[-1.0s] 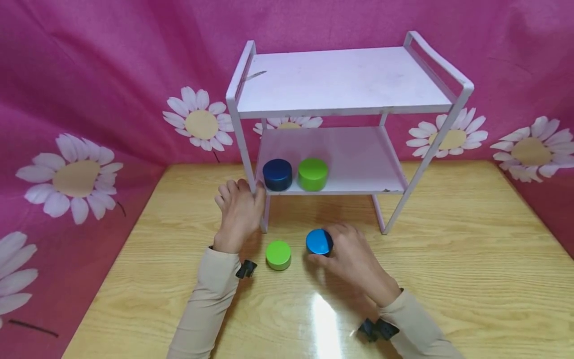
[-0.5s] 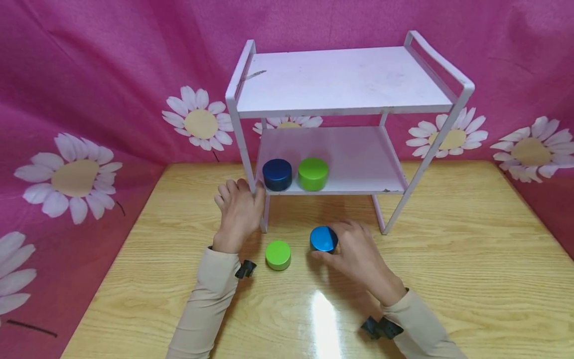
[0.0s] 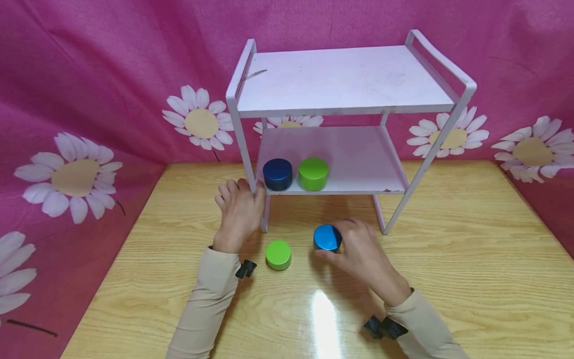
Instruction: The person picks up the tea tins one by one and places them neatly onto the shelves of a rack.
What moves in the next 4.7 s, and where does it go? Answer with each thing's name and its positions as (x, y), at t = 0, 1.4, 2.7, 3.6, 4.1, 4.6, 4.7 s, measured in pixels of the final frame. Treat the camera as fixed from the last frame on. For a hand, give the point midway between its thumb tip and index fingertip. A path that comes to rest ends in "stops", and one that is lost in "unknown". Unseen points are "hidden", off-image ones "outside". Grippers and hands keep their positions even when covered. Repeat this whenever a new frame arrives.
round blue tea tin: (327, 239) (334, 231) (341, 211) (351, 187) (350, 175) stops
right hand: (325, 238) (331, 231) (337, 210) (347, 192) (346, 180) stops

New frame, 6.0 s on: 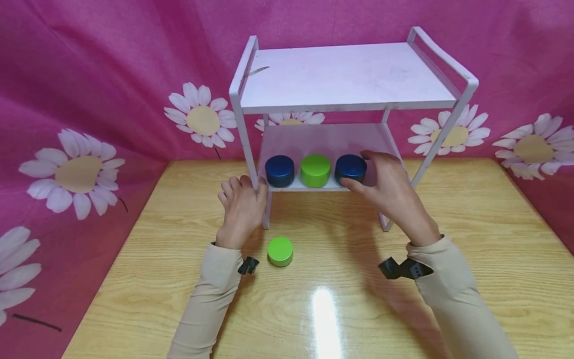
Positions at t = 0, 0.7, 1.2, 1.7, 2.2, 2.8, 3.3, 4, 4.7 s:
right hand: (351, 172) (356, 175) (363, 194) (363, 211) (340, 230) (317, 241) unknown

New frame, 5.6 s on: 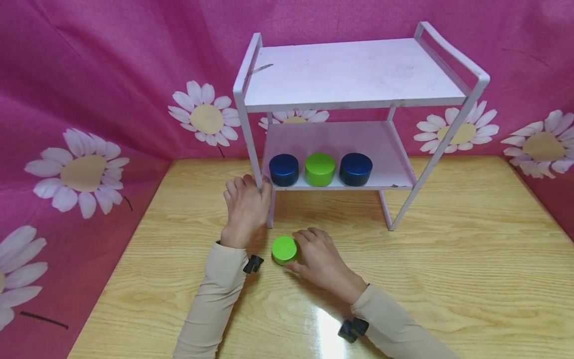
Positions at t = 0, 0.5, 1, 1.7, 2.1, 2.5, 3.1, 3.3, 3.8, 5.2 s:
round green tea tin: (284, 250) (285, 249) (285, 249) (285, 248) (286, 247) (288, 244) (291, 241) (293, 240) (296, 238) (304, 231)
right hand: (293, 247) (289, 247) (289, 246) (288, 246) (289, 246) (291, 244) (295, 241) (296, 239) (299, 237) (306, 231)

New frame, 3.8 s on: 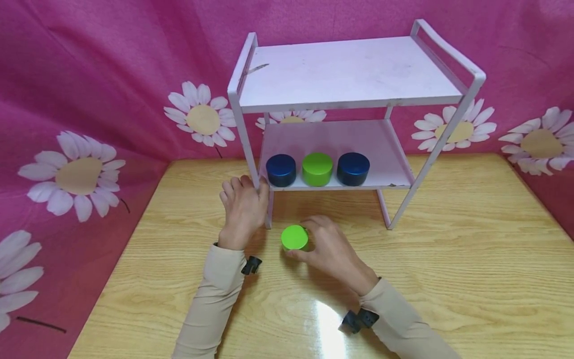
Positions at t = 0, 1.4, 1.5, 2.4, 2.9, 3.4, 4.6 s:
round green tea tin: (294, 238) (302, 232) (303, 232) (316, 223) (328, 216) (352, 206) (392, 183)
right hand: (297, 237) (304, 231) (306, 230) (318, 223) (328, 218) (349, 207) (389, 185)

